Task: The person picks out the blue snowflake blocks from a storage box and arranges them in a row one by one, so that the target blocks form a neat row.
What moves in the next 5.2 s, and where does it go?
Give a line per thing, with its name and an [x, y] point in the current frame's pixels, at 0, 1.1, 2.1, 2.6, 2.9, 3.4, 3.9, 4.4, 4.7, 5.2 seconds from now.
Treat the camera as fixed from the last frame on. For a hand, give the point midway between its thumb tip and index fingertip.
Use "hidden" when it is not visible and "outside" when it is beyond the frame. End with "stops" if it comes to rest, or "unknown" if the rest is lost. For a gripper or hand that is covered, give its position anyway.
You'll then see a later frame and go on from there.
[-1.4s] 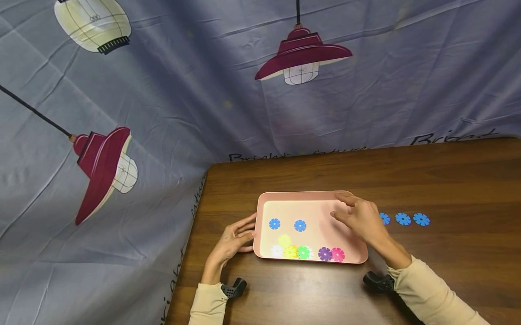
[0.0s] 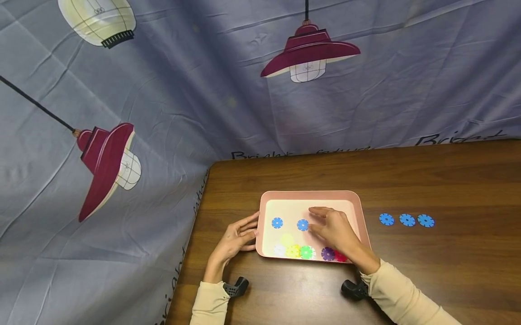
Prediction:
blue snowflake block: [303, 225] [302, 224] [303, 224] [302, 224] [303, 224] [303, 223] [310, 219] [327, 212] [339, 206] [361, 204]
right hand: [315, 218] [306, 224] [307, 225] [307, 225] [307, 225] [307, 225] [314, 219] [331, 211] [343, 205] [365, 203]

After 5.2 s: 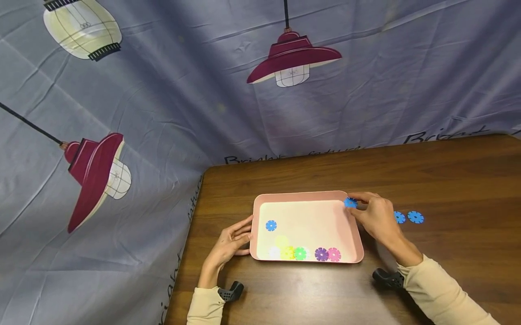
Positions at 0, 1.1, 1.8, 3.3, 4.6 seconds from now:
blue snowflake block: [351, 203] [410, 205] [435, 213] stops
right hand: [355, 202] [416, 203] [442, 211] [440, 214] [392, 190]

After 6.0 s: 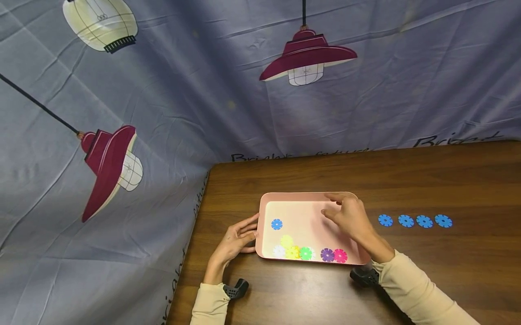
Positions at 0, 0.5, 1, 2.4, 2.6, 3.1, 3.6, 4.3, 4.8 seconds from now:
right hand: [330, 203] [316, 208] [301, 214] [281, 224] [281, 225] [281, 224] [280, 226] [279, 224] [283, 223]

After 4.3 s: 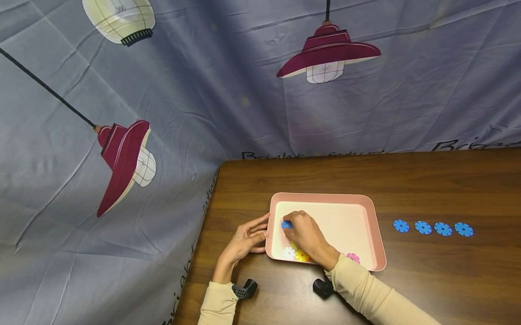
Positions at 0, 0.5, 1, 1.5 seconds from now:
blue snowflake block: [287, 225] [290, 224] [314, 213] [340, 206]
right hand: [290, 225] [294, 225] [317, 214] [342, 205]

